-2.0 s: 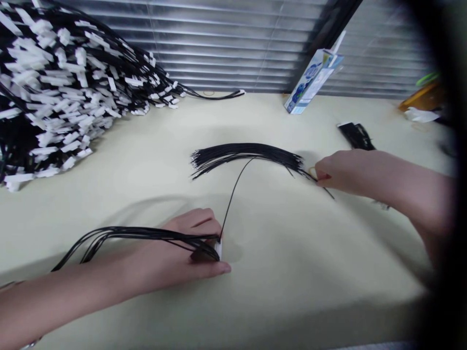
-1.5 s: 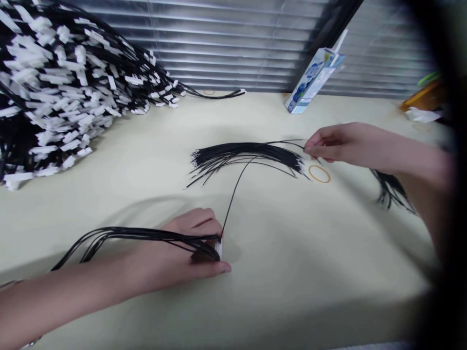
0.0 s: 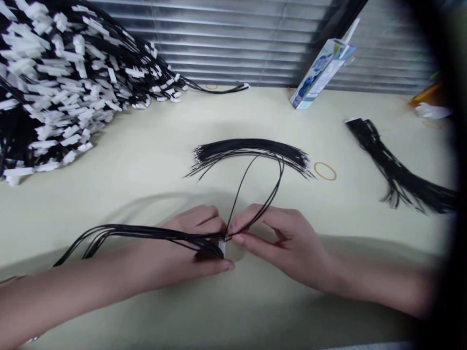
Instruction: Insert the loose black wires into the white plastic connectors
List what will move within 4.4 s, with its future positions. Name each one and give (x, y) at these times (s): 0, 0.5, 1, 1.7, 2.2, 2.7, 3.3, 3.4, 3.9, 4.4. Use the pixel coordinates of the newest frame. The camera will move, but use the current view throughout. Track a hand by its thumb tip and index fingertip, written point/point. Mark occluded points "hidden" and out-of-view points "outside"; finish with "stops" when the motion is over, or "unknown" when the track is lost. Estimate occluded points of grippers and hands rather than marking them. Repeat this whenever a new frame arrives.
black wire harness with white connector: (151, 231) (151, 232) (151, 234) (151, 237) (151, 235) (151, 237) (151, 236) (151, 236) (152, 232) (151, 241)
thin black wire: (279, 177) (278, 177) (265, 184) (244, 181) stops
thin black wire: (283, 173) (284, 174) (307, 232) (305, 255) (312, 274) (316, 283) (323, 286) (319, 281) (286, 216) (283, 190)
right hand: (236, 238)/(234, 236) (231, 240)/(235, 238) (231, 242)/(233, 246) (233, 250)/(225, 247) (235, 253)/(224, 250) (230, 247)/(226, 245) (230, 248)/(229, 245) (232, 249)/(230, 248) (242, 226)/(252, 259) (220, 245)/(220, 258)

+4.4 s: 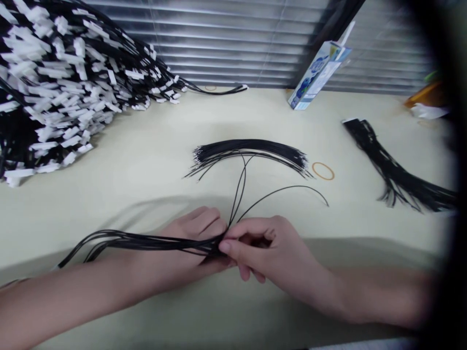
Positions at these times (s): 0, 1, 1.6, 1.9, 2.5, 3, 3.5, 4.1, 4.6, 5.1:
black wire harness with white connector: (152, 241) (154, 238) (154, 238) (154, 238) (152, 240) (152, 237) (152, 238) (151, 203) (151, 203) (151, 198)
thin black wire: (244, 182) (290, 207) (279, 188) (281, 190) (288, 201) (283, 194) (280, 188) (227, 176) (234, 171) (238, 172)
thin black wire: (281, 190) (285, 196) (278, 201) (279, 208) (299, 236) (295, 248) (292, 247) (220, 177) (237, 172) (242, 171)
left hand: (234, 255)/(221, 252) (230, 253)/(225, 247) (231, 255)/(221, 247) (228, 250)/(218, 247) (229, 250)/(220, 247) (231, 252)/(218, 247) (230, 249)/(218, 247) (231, 239)/(223, 228) (226, 235)/(228, 224) (226, 231)/(227, 214)
right hand: (220, 244)/(220, 257) (243, 229)/(238, 239) (233, 237)/(229, 237) (229, 242)/(226, 239) (230, 248)/(226, 247) (232, 246)/(229, 249) (232, 246)/(228, 250) (290, 154)/(284, 159) (299, 169)/(300, 170) (301, 152)/(299, 172)

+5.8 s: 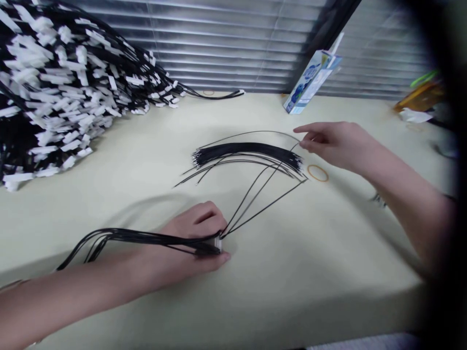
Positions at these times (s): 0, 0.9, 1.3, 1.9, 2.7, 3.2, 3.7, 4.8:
black wire harness with white connector: (151, 237) (151, 234) (150, 234) (151, 233) (150, 234) (150, 234) (150, 234) (148, 258)
thin black wire: (261, 189) (274, 196) (265, 187) (264, 185) (265, 186) (265, 183) (258, 183) hidden
thin black wire: (274, 202) (292, 233) (276, 193) (272, 192) (272, 195) (270, 187) (264, 183) hidden
thin black wire: (252, 132) (331, 275) (286, 223) (287, 240) (295, 258) (298, 271) (294, 270) (298, 255)
left hand: (221, 252)/(220, 242) (220, 245)/(217, 238) (222, 249)/(219, 235) (223, 247)/(220, 238) (223, 246)/(220, 236) (224, 248)/(221, 237) (222, 248)/(218, 238) (224, 251)/(226, 251)
right hand: (302, 145)/(295, 134) (245, 284)/(225, 285) (227, 242)/(223, 243) (230, 241)/(226, 246) (234, 247)/(222, 245) (237, 238)/(222, 241) (232, 241)/(218, 238) (282, 167)/(283, 166)

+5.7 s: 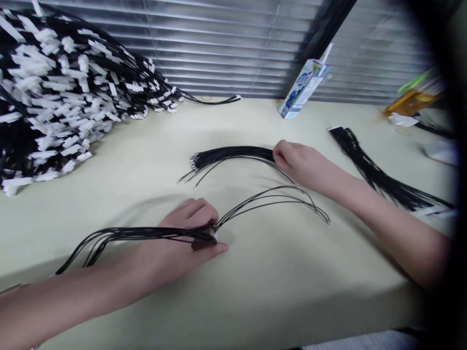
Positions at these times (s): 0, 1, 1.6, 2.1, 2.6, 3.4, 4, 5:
thin black wire: hidden (278, 201) (274, 204) (284, 211) (284, 211) (277, 232) (289, 252) (280, 213)
thin black wire: hidden (283, 200) (279, 204) (291, 219) (288, 219) (282, 237) (292, 259) (291, 214)
left hand: (220, 241)/(214, 232) (223, 245)/(215, 236) (226, 248)/(217, 236) (225, 249)/(218, 237) (224, 251)/(217, 237) (222, 248)/(216, 236) (224, 249)/(217, 233) (218, 245)/(214, 232)
right hand: (276, 158)/(273, 158) (228, 227)/(224, 227) (228, 231)/(224, 231) (234, 233)/(227, 242) (232, 231)/(226, 239) (228, 238)/(225, 249) (230, 237)/(218, 243) (229, 231)/(227, 234)

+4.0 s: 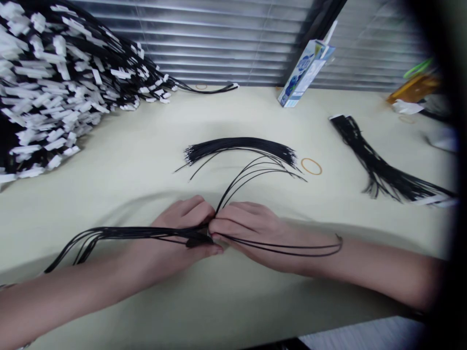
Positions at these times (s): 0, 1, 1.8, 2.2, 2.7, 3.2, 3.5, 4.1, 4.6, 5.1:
black wire harness with white connector: (139, 232) (139, 226) (140, 229) (139, 229) (138, 230) (136, 217) (131, 208) (131, 212) (134, 220) (136, 228)
thin black wire: (285, 245) (276, 206) (274, 231) (277, 233) (277, 242) (275, 229) (271, 188) (279, 194) (275, 234) (281, 251)
thin black wire: (287, 253) (287, 207) (282, 233) (283, 241) (281, 253) (277, 234) (274, 191) (282, 195) (279, 244) (284, 259)
left hand: (219, 243)/(212, 228) (213, 240)/(208, 226) (214, 238)/(210, 230) (214, 238)/(210, 228) (210, 238)/(208, 230) (215, 235)/(208, 221) (216, 228)/(204, 211) (217, 230)/(207, 212) (216, 242)/(208, 225) (213, 244)/(210, 233)
right hand: (224, 231)/(212, 237) (223, 225)/(221, 228) (222, 232)/(216, 238) (221, 234)/(219, 237) (218, 237)/(219, 245) (227, 226)/(222, 232) (274, 167)/(267, 164) (285, 160)/(287, 163) (276, 161)/(274, 161) (274, 153)/(269, 157)

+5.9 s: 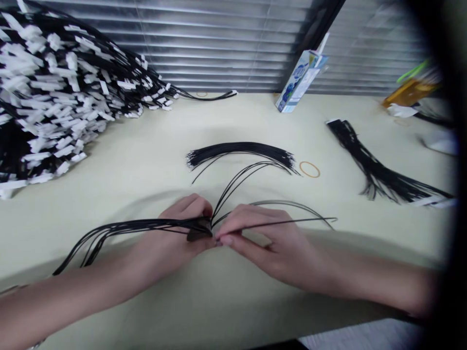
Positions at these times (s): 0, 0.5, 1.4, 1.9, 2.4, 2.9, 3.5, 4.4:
thin black wire: (276, 202) (259, 197) (274, 235) (271, 225) (274, 236) (271, 232) (278, 250) (273, 232)
thin black wire: (281, 204) (269, 207) (276, 238) (273, 228) (277, 238) (274, 234) (281, 262) (276, 234)
thin black wire: (285, 222) (277, 213) (285, 251) (281, 244) (281, 253) (281, 253) (285, 271) (279, 235)
right hand: (229, 239)/(222, 243) (220, 228)/(216, 231) (226, 231)/(219, 234) (223, 230)/(220, 237) (226, 233)/(219, 239) (222, 234)/(218, 237) (225, 234)/(218, 235) (222, 229)/(217, 234)

